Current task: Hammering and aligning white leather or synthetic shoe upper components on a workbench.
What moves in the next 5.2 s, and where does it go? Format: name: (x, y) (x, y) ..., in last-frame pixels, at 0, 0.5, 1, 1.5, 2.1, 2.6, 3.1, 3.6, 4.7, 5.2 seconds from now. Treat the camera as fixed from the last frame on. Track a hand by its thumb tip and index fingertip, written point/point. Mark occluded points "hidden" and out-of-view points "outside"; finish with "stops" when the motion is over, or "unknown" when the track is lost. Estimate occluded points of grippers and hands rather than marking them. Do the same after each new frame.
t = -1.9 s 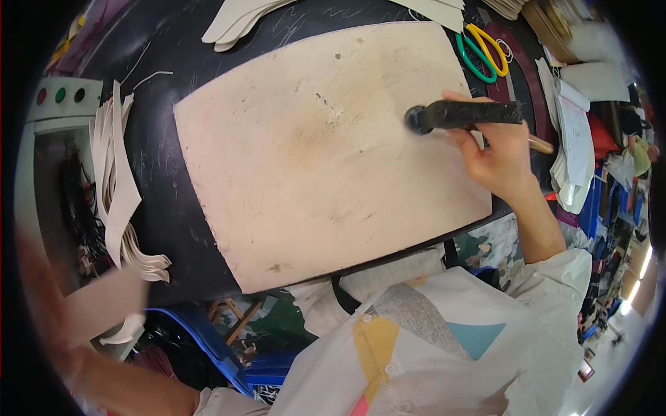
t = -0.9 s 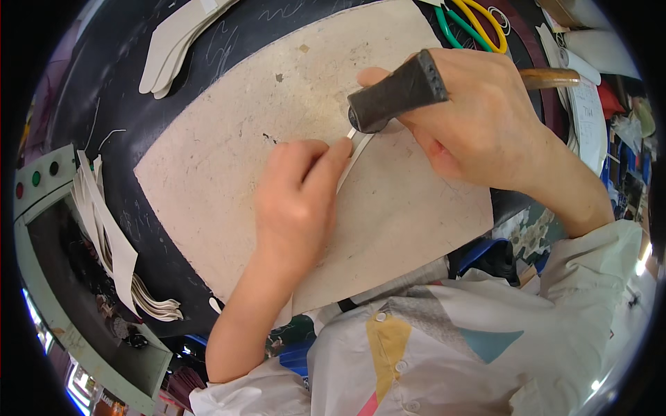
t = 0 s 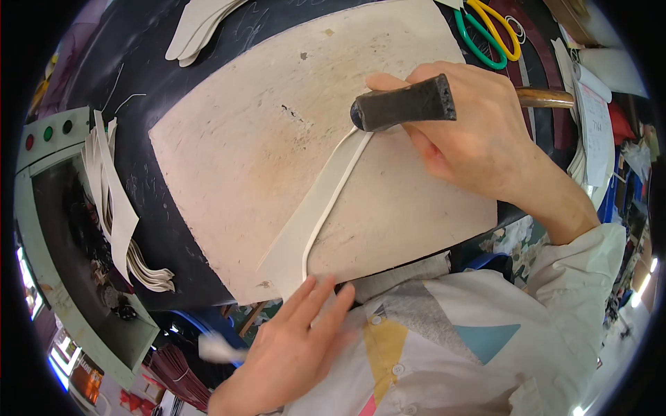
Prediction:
black hammer with wooden handle: (408, 105) (425, 99) (397, 40) (380, 58) (374, 68) (372, 110) (358, 159) (354, 182) (326, 218) (311, 234)
white leather shoe upper piece: (302, 234) (358, 154) (351, 101) (342, 134) (339, 151) (329, 185) (327, 196) (325, 207) (310, 261) (311, 266)
left hand: (344, 322)/(346, 291) (338, 133)/(343, 118) (330, 118)/(340, 102) (325, 141)/(333, 118) (324, 159)/(333, 135) (315, 181)/(321, 158) (314, 201)/(315, 174) (309, 216)/(307, 193) (289, 251)/(290, 224) (285, 266)/(285, 243)
right hand: (423, 114)/(375, 87) (425, 109)/(411, 92) (410, 69)/(369, 41) (407, 83)/(349, 58) (399, 102)/(343, 76) (393, 132)/(333, 102) (383, 156)/(321, 131) (378, 173)/(314, 148) (341, 197)/(279, 184) (324, 218)/(263, 214)

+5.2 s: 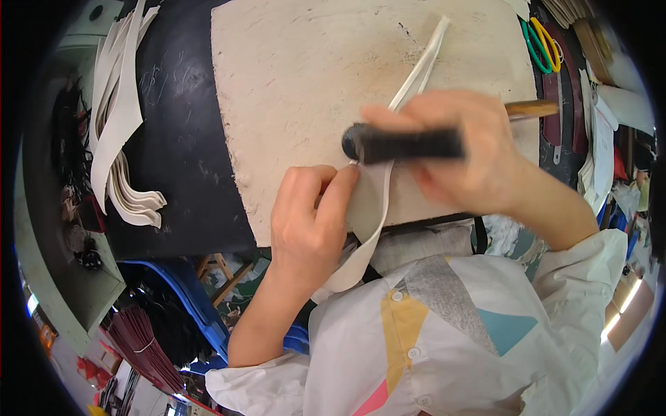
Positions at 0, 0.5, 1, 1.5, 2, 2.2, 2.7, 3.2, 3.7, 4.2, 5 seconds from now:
black hammer with wooden handle: (410, 145) (394, 169) (390, 201) (426, 93) (483, 76) (482, 84) (506, 101) (632, 119) (410, 55) (405, 44) (405, 70)
white leather shoe upper piece: (368, 203) (372, 210) (385, 224) (378, 191) (144, 116) (137, 106) (120, 132) stops
white leather shoe upper piece: outside outside outside outside outside outside outside (444, 23) (381, 128) (396, 125) (373, 126)
left hand: (333, 202)/(349, 166) (331, 218)/(340, 184) (356, 245)/(344, 216) (330, 293)/(326, 287) (107, 149)/(98, 148) (120, 75)/(113, 69) outside unknown
right hand: (418, 136)/(368, 104) (405, 153)/(348, 122) (391, 180)/(337, 150) (410, 102)/(376, 78) (464, 85)/(457, 55) (468, 90)/(459, 55) (488, 107)/(486, 72) (621, 107)/(623, 110) (421, 76)/(401, 41) (410, 54)/(368, 16) (408, 74)/(344, 45)

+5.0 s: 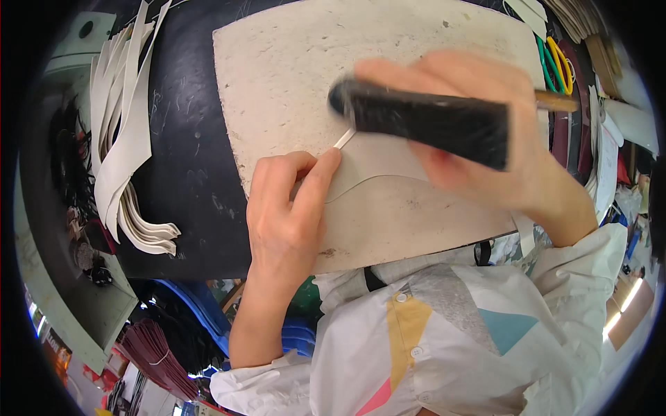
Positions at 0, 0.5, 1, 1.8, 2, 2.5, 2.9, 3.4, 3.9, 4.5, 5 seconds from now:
black hammer with wooden handle: (429, 119) (482, 97) (447, 122) (412, 111) (423, 122) (423, 146) (431, 158) (408, 148) (515, 37) (501, 77) (493, 76)
white leather shoe upper piece: (387, 158) (429, 143) (401, 153) (393, 153) (391, 154) (397, 170) (381, 181) (393, 174) (442, 132) (451, 185) (452, 190)
left hand: (313, 188)/(330, 154) (345, 145)/(374, 118) (345, 150)/(355, 131) (345, 157)/(340, 145) (354, 162)/(343, 147) (357, 166)/(345, 152) (361, 168)/(348, 157) (356, 174)/(350, 159) (342, 58)/(344, 58) (421, 103)/(423, 87) (421, 116)/(417, 95)
right hand: (429, 119)/(367, 89) (464, 108)/(431, 69) (445, 134)/(393, 79) (429, 124)/(363, 96) (423, 120)/(358, 94) (422, 130)/(356, 94) (416, 143)/(356, 99) (408, 149)/(357, 106) (488, 52)/(465, 25) (500, 85)/(475, 47) (495, 89)/(464, 51)

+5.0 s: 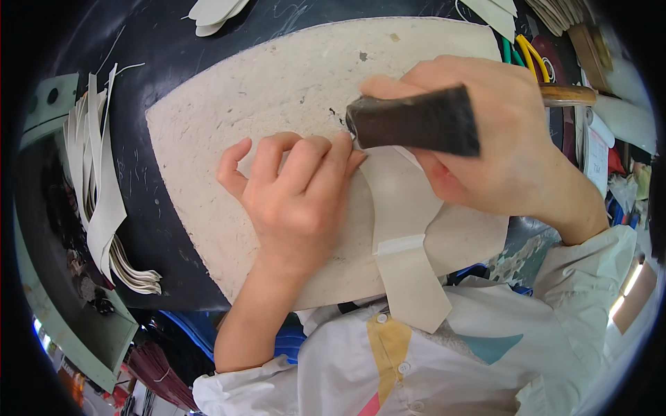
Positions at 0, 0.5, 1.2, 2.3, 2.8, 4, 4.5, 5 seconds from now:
black hammer with wooden handle: (418, 122) (412, 152) (423, 136) (428, 142) (436, 144) (451, 179) (543, 131) (574, 113)
white leather shoe upper piece: (400, 229) (401, 234) (404, 243) (407, 246) (409, 250) (402, 250) (293, 291) (390, 196)
left hand: (351, 165)/(341, 146) (355, 163)/(342, 155) (372, 161)/(359, 156) (382, 167)/(365, 160) (391, 183)/(379, 174) (379, 222)/(375, 209) (242, 281)/(229, 260) (339, 179)/(358, 154)
right hand: (427, 132)/(373, 100) (425, 136)/(366, 101) (425, 130)/(369, 102) (427, 152)/(378, 110) (433, 146)/(397, 121) (454, 190)/(419, 173) (493, 144)/(503, 138) (538, 119)/(550, 107)

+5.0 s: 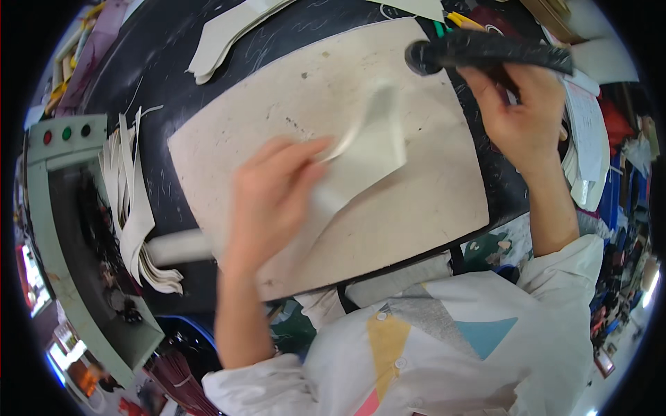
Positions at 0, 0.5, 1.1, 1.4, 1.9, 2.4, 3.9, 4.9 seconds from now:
black hammer with wooden handle: (494, 50) (419, 81) (391, 121) (379, 146) (365, 163) (400, 101) (411, 72) (355, 165)
white leather shoe upper piece: (349, 177) (362, 179) (355, 184) (351, 194) (351, 203) (363, 174) (377, 130) (339, 179)
left hand: (304, 168)/(314, 145) (339, 162)/(363, 138) (334, 168)/(340, 155) (332, 175)/(334, 159) (327, 192)/(330, 175) (337, 175)/(338, 154) (325, 162)/(346, 141) (297, 216)/(308, 193)
right hand: (464, 73)/(464, 55) (425, 110)/(389, 82) (407, 142)/(365, 109) (397, 157)/(356, 121) (393, 157)/(341, 125) (390, 122)/(347, 96) (402, 95)/(376, 75) (370, 158)/(321, 132)

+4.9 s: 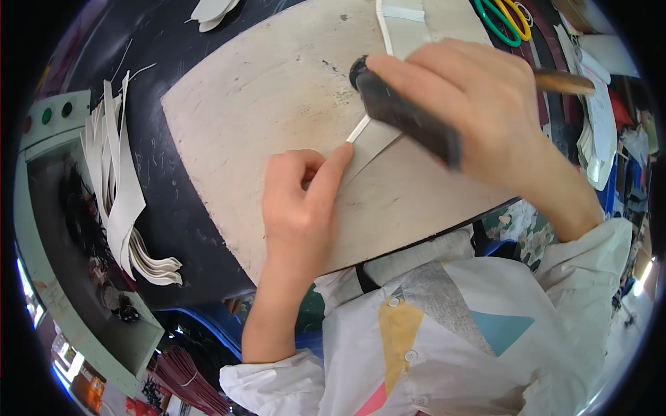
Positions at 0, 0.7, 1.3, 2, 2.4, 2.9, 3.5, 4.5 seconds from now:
black hammer with wooden handle: (411, 116) (369, 142) (362, 220) (343, 237) (296, 215) (387, 72) (524, 62) (512, 65)
white leather shoe upper piece: (377, 137) (353, 165) (397, 93) (369, 82) (369, 89) (357, 144) (379, 91) (146, 357)
left hand: (323, 183)/(341, 153) (306, 217)/(315, 189) (297, 244)/(303, 219) (298, 261)/(291, 239) (320, 266)/(308, 248) (301, 244)/(300, 227) (274, 219)/(254, 206) (70, 346)/(59, 311)
right hand: (424, 111)/(374, 75) (384, 161)/(328, 127) (349, 205)/(292, 182) (331, 231)/(272, 206) (318, 241)/(262, 222) (375, 93)/(340, 64) (507, 70)/(513, 58) (490, 79)/(489, 49)

